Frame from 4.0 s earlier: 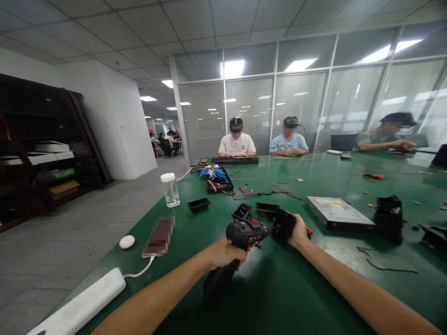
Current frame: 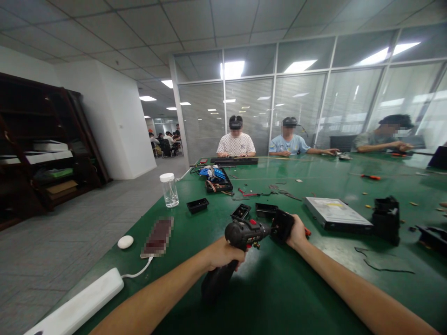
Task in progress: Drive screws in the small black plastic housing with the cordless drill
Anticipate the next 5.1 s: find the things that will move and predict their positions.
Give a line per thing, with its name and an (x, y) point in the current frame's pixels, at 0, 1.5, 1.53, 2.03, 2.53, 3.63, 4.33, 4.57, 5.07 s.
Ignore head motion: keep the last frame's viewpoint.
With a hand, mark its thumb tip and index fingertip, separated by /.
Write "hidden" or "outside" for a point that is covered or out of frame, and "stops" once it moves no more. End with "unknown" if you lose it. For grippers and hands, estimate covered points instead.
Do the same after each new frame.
left hand: (242, 262)/(246, 260) (242, 262)/(246, 260) (242, 262)/(246, 260) (242, 262)/(245, 259) (242, 261)/(245, 260) (243, 260)/(247, 258) (252, 253)/(248, 221) (250, 249)/(250, 233) (249, 263)/(255, 226)

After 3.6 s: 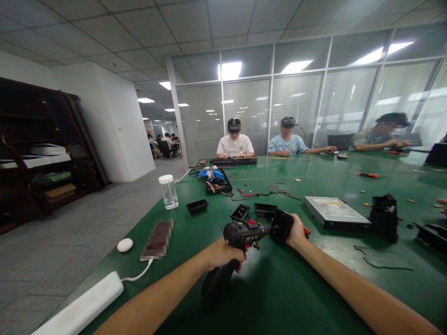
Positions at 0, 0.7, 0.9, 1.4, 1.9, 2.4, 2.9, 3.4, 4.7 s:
left hand: (243, 261)/(247, 259) (251, 254)/(247, 222) (249, 250)/(249, 234) (249, 264)/(254, 227) (245, 254)/(252, 250) (248, 259)/(251, 251) (247, 258)/(251, 253) (249, 259)/(254, 253) (245, 257)/(251, 250)

